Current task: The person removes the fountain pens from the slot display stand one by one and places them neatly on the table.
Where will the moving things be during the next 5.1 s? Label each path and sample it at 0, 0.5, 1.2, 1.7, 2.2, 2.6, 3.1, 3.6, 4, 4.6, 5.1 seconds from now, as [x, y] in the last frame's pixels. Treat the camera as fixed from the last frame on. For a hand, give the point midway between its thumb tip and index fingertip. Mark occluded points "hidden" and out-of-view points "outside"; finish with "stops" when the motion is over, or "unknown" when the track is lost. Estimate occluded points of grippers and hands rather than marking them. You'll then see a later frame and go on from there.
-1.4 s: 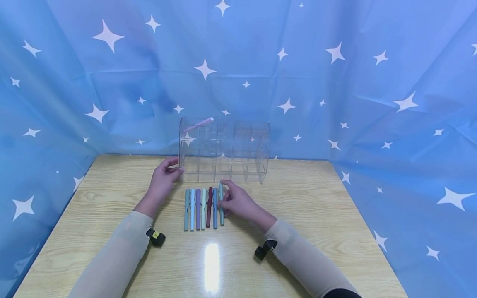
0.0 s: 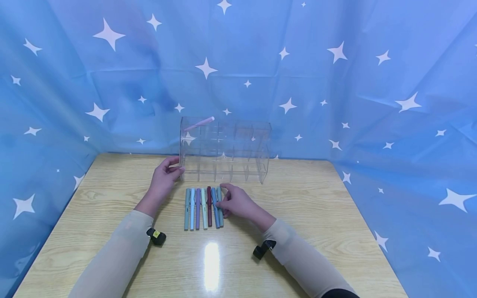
pale pink fountain pen: [200, 123] [200, 123] [200, 123] [200, 123] [200, 123] [198, 123] [197, 123] [201, 120] [207, 118] [215, 118] [217, 133]
right hand: [223, 194] [225, 191] [226, 152] [219, 123] [209, 121] [202, 122] [200, 124] [203, 120] [211, 116] [220, 116] [221, 131]

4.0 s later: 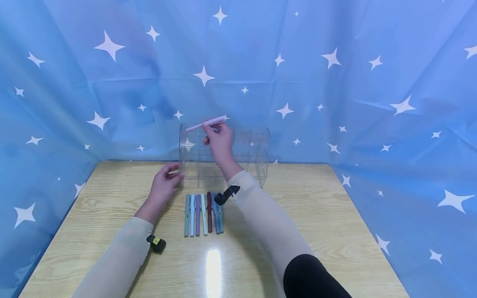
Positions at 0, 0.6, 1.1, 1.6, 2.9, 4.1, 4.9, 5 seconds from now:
pale pink fountain pen: [206, 123] [214, 123] [216, 138] [222, 156] [227, 180] [227, 192] [224, 200] [224, 201]
right hand: [209, 122] [218, 121] [219, 136] [224, 155] [229, 178] [231, 181] [228, 188] [228, 189]

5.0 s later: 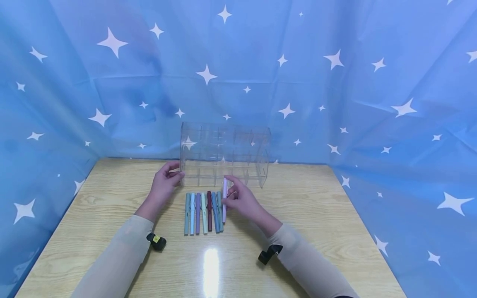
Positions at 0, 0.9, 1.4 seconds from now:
pale pink fountain pen: [224, 200] [224, 209] [224, 211]
right hand: [228, 188] [229, 199] [228, 200]

